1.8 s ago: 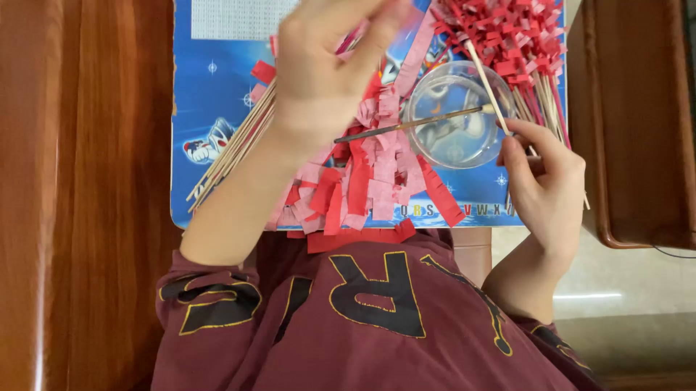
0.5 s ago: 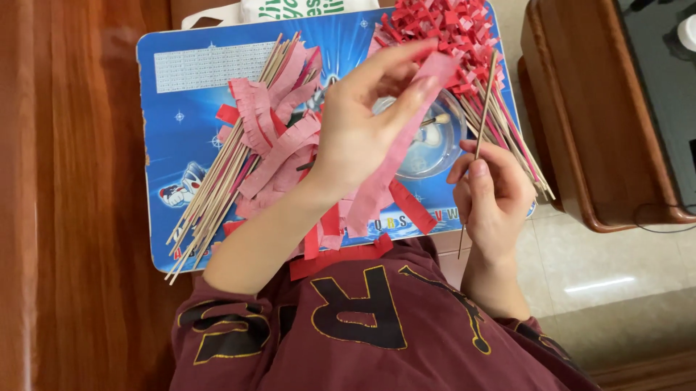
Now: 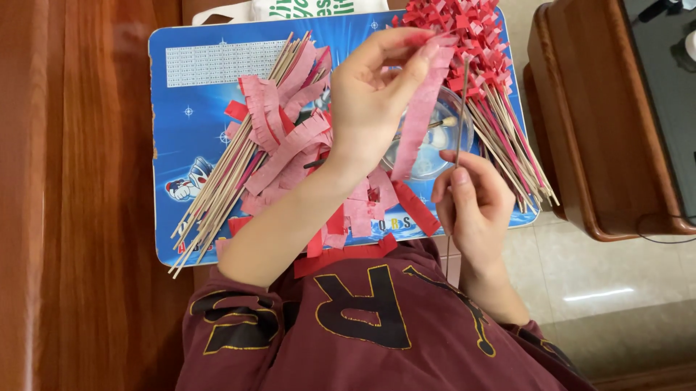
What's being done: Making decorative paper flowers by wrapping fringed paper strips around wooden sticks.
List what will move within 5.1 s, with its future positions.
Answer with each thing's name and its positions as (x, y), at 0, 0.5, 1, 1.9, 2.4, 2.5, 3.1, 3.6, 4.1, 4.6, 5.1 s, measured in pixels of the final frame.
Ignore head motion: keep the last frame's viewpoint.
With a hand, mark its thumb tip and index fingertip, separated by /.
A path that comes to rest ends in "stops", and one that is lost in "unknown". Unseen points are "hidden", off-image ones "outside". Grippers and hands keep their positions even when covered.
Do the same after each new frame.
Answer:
thin wooden stick: (457, 161) (450, 160) (448, 159) (451, 162) (452, 165) (450, 165) (441, 159) (442, 155) (442, 156) (440, 163) (440, 163)
pink and red fringed paper strip: (421, 106) (455, 107) (471, 113) (474, 117) (470, 133) (464, 125) (451, 129) stops
left hand: (427, 56)/(426, 33) (438, 79)/(443, 62) (436, 90)/(441, 74) (437, 102)/(445, 82) (442, 119)/(449, 108) (440, 104)/(448, 90) (423, 85)/(430, 66) (425, 89)/(436, 71) (422, 89)/(434, 76) (427, 100)/(436, 94) (424, 98)/(439, 82)
right hand: (460, 171)/(445, 156) (452, 169)/(440, 152) (448, 171)/(439, 155) (451, 173)/(442, 158) (452, 176)/(445, 159) (442, 174)/(452, 151) (441, 169)/(439, 152) (441, 166)/(444, 149) (443, 167)/(444, 150) (445, 175)/(432, 164) (447, 175)/(429, 168)

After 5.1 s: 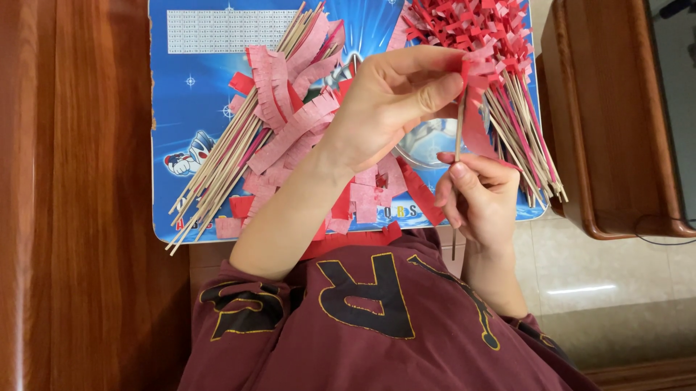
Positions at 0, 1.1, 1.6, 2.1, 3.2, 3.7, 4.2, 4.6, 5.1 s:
thin wooden stick: (458, 152) (426, 146) (424, 145) (423, 136) (423, 142) (443, 136) (428, 139) stops
pink and red fringed paper strip: (474, 117) (436, 116) (428, 116) (425, 108) (426, 96) (451, 88) (436, 117) (435, 104) (435, 105)
left hand: (450, 81)/(467, 65) (412, 79)/(422, 68) (395, 71)/(409, 65) (404, 73)/(418, 58) (407, 78)/(413, 69) (390, 64)/(404, 54) (402, 58)/(407, 49) (384, 46)/(394, 39) (397, 51)/(399, 33)
right hand: (460, 166)/(442, 157) (425, 166)/(413, 154) (426, 160)/(410, 157) (428, 163)/(411, 163) (441, 170)/(413, 176) (437, 175)/(426, 164) (427, 177)/(417, 171) (427, 172)/(419, 161) (429, 171)/(417, 160)

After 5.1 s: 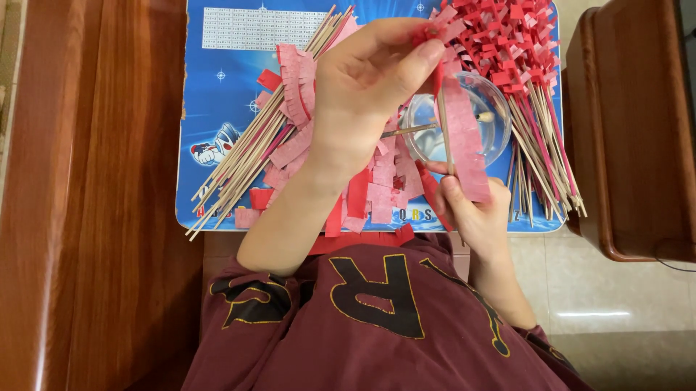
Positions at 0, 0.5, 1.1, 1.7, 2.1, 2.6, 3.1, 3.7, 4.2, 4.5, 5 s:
pink and red fringed paper strip: (461, 111) (471, 106) (475, 100) (424, 111) (422, 104) (416, 106) (421, 121) (450, 117) (442, 115) (448, 106) (457, 103)
left hand: (427, 56)/(430, 39) (436, 64)/(442, 42) (436, 61)/(444, 35) (425, 44)/(430, 24) (422, 46)/(428, 33) (423, 50)/(428, 44) (419, 58)/(437, 53) (422, 53)/(445, 43) (431, 56)/(445, 59) (419, 44)/(435, 40) (424, 35)/(439, 23)
right hand: (446, 176)/(434, 165) (450, 171)/(432, 165) (451, 173)/(429, 173) (446, 175)/(430, 168) (445, 172)/(433, 161) (448, 179)/(427, 175) (458, 190)/(428, 205) (462, 179)/(438, 201) (462, 189)/(442, 211) (453, 183)/(438, 181) (447, 171)/(436, 171)

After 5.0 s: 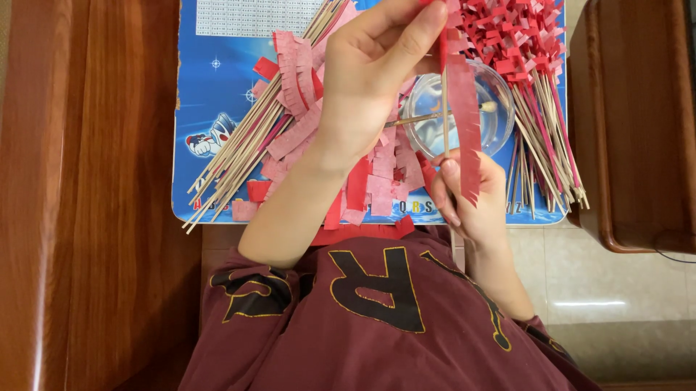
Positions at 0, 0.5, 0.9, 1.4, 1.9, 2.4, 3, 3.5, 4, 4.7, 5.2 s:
pink and red fringed paper strip: (462, 92) (466, 88) (477, 83) (477, 86) (448, 65) (447, 68) (453, 68) (473, 77) (460, 64) (464, 70) (443, 57)
left hand: (429, 19)/(445, 6) (445, 44)/(446, 15) (451, 48)/(456, 33) (452, 52)/(464, 34) (439, 46)/(451, 34) (430, 47)/(455, 42) (431, 50)/(455, 57) (439, 62)/(465, 55) (433, 49)/(443, 33) (446, 70)/(470, 66) (421, 53)/(430, 38)
right hand: (450, 162)/(438, 163) (453, 160)/(438, 160) (455, 158)/(441, 154) (459, 157)/(439, 160) (442, 161)/(447, 146) (446, 158)/(434, 152) (456, 155)/(431, 162) (464, 153)/(445, 163) (444, 147)/(432, 141) (465, 151)/(435, 158) (441, 140)/(448, 119)

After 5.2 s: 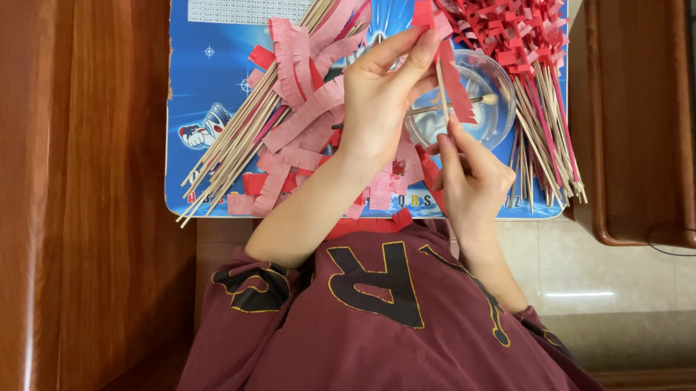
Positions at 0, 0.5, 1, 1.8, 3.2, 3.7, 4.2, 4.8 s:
thin wooden stick: (444, 106) (452, 106) (468, 111) (441, 102) (450, 97) (456, 95) (461, 99) (469, 105)
pink and red fringed paper strip: (446, 52) (454, 52) (469, 56) (438, 54) (441, 47) (453, 42) (458, 44) (465, 48)
left hand: (424, 47)/(433, 32) (434, 57)/(455, 56) (452, 81)/(476, 69) (428, 69)/(434, 57) (435, 63)/(441, 54) (435, 59)/(449, 47) (442, 73)/(461, 60) (456, 96)/(484, 78)
right hand: (442, 137)/(449, 116) (453, 134)/(443, 118) (483, 135)/(455, 133) (479, 117)/(466, 125) (474, 138)/(482, 117) (462, 125)/(463, 114) (468, 128)/(466, 115) (486, 134)/(473, 126)

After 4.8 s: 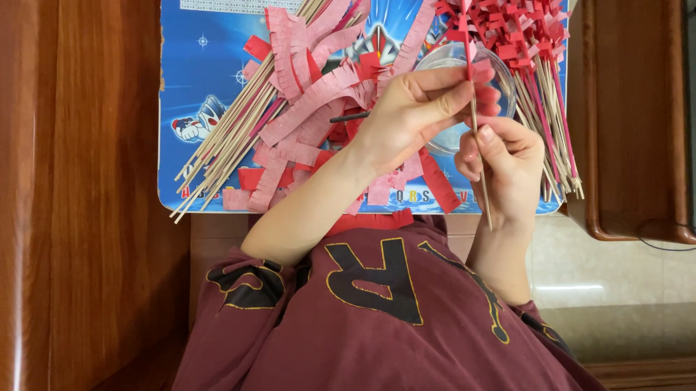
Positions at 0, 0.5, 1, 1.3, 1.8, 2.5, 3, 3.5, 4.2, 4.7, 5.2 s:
thin wooden stick: (472, 100) (481, 97) (486, 96) (485, 96) (476, 94) (489, 92) (479, 92) (487, 91) (587, 84) (559, 89) hidden
pink and red fringed paper strip: (469, 41) (484, 39) (497, 39) (497, 43) (486, 43) (505, 37) (496, 41) (511, 40) (588, 34) (554, 42) hidden
left hand: (460, 90)/(488, 72) (480, 109)/(497, 103) (479, 102)/(499, 93) (480, 111)/(496, 112) (475, 104)/(496, 101) (474, 97)/(485, 73) (471, 95)/(480, 93) (469, 97)/(477, 88) (401, 68)/(416, 50) (409, 78)/(427, 63) (352, 49)/(365, 29)
right hand: (488, 129)/(474, 121) (491, 135)/(468, 130) (483, 142)/(461, 141) (490, 150)/(462, 154) (481, 144)/(455, 149) (484, 136)/(461, 133) (469, 141)/(446, 141) (472, 135)/(452, 123) (589, 107)/(593, 103) (568, 97)/(575, 92) (568, 99)/(581, 90)

